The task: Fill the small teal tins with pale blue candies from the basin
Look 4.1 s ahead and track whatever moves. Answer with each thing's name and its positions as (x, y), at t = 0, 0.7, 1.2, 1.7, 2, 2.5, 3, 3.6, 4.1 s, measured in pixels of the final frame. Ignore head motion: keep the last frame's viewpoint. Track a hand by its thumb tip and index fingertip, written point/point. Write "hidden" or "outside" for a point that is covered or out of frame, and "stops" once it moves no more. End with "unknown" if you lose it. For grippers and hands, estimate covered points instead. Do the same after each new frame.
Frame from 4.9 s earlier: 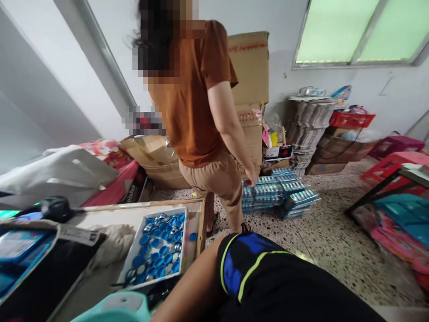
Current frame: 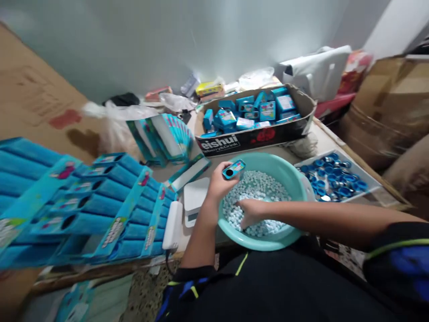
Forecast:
small teal tin: (233, 169) (226, 171) (231, 176) (241, 183) (248, 187) (245, 183) (245, 183) (242, 181) (240, 180)
handful of pale blue candies: hidden (249, 180) (250, 171) (262, 158) (261, 161) (260, 164) (260, 170) hidden hidden
left hand: (240, 180)/(235, 167) (233, 172)/(218, 163) (237, 186)/(227, 160) unknown
right hand: (245, 231)/(233, 208) (247, 193)/(240, 182) (243, 183)/(241, 174) (250, 161)/(253, 156) (252, 162)/(256, 157) (248, 167)/(254, 162) (255, 155)/(257, 166) (245, 164)/(259, 166) (250, 161)/(253, 170)

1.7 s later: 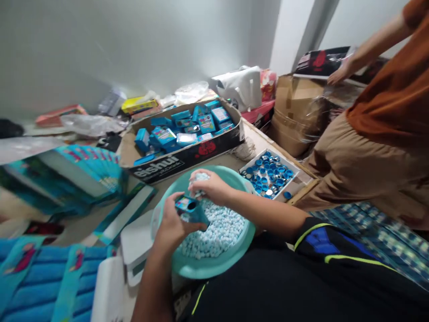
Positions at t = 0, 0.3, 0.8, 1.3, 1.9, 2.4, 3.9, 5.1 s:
handful of pale blue candies: (200, 181) (200, 184) (198, 188) (199, 195) hidden hidden hidden hidden
right hand: (186, 189)/(192, 180) (189, 189)/(195, 180) (185, 196)/(193, 186) (188, 182)/(196, 190) (174, 198)/(198, 190) (179, 194)/(192, 197) (182, 193)/(180, 193) (186, 202)/(189, 204)

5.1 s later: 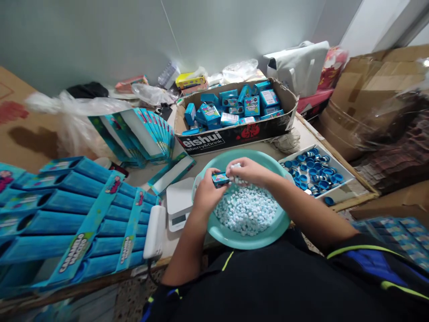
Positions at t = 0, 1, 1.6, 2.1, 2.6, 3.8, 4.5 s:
small teal tin: (221, 180) (225, 178) (225, 176) (226, 180) (225, 180) (174, 203) (174, 203)
left hand: (228, 185)/(220, 173) (232, 183)/(225, 170) (233, 184)/(224, 171) (236, 186)/(224, 174) (234, 187)/(222, 175) (159, 212)/(155, 214) (104, 254)/(100, 258)
right hand: (228, 174)/(229, 177) (229, 160)/(228, 163) (231, 172)/(228, 173) (234, 176)/(229, 174) (229, 175)/(228, 170) (257, 237)/(246, 220) (250, 204)/(248, 202)

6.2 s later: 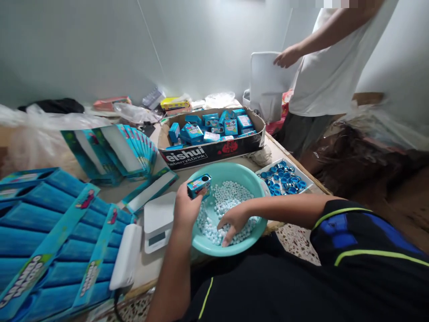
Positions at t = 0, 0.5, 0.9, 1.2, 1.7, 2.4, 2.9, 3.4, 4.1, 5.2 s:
small teal tin: (199, 185) (208, 191) (216, 197) (216, 197) (215, 200) (211, 192) (213, 194) (208, 193) (209, 194) (211, 196)
handful of pale blue candies: hidden (226, 197) (225, 181) (225, 182) (219, 193) hidden hidden hidden hidden hidden
left hand: (204, 189)/(196, 181) (211, 197)/(207, 188) (219, 203)/(216, 192) (222, 204)/(219, 193) (222, 204)/(220, 193) (217, 199)/(212, 188) (218, 201)/(214, 189) (215, 196)/(210, 188) (216, 199)/(211, 190) (220, 205)/(204, 192)
right hand: (227, 250)/(218, 232) (222, 204)/(222, 203) (220, 168)/(225, 169) (220, 171)/(226, 172) (213, 180)/(217, 189) (219, 179)/(219, 184) (218, 186)/(217, 184) (217, 184)/(214, 186) (220, 186)/(215, 191) (229, 171)/(222, 165)

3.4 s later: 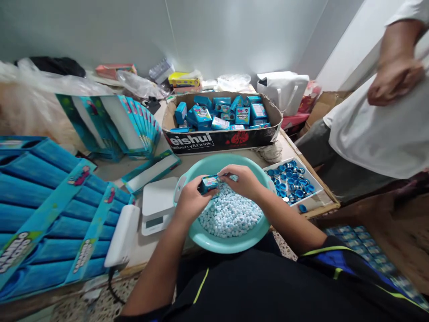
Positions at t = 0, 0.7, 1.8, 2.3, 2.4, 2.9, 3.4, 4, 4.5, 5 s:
small teal tin: (210, 184) (211, 185) (214, 189) (38, 276) (103, 235) (144, 206) (148, 206) (158, 190) (173, 188) (152, 190)
left hand: (217, 189)/(213, 180) (217, 191)/(214, 182) (222, 200)/(207, 184) (61, 259)/outside (110, 228)/(78, 237) (142, 205)/(131, 203) (112, 218)/(110, 213) (161, 195)/(149, 181) (169, 196)/(182, 182) (159, 192)/(147, 181)
right hand: (221, 177)/(218, 179) (224, 179)/(217, 183) (235, 164)/(228, 156) (227, 205)/(223, 202) (226, 210)/(221, 204) (231, 225)/(222, 222) (229, 197)/(227, 200) (225, 190)/(222, 193) (232, 198)/(223, 200) unknown

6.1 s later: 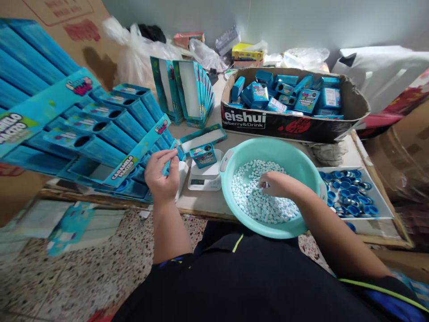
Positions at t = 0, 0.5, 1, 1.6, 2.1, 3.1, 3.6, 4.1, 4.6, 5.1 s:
small teal tin: (204, 156) (205, 152) (223, 163) (222, 152) (225, 152) (200, 154) (200, 155) (204, 157) stops
left hand: (175, 157)/(178, 152) (210, 158)/(200, 146) (219, 163)/(225, 152) (221, 162)/(236, 158) (222, 158)/(237, 153) (201, 159)/(189, 137) (197, 160)/(193, 140) (184, 159)/(166, 137) (171, 161)/(158, 147) (171, 162)/(163, 149)
right hand: (265, 191)/(260, 192) (265, 190)/(260, 191) (266, 191)/(260, 191) (267, 189)/(262, 190) (268, 188)/(265, 192) (267, 191)/(261, 191) (261, 203)/(254, 194) (265, 206)/(259, 200) stops

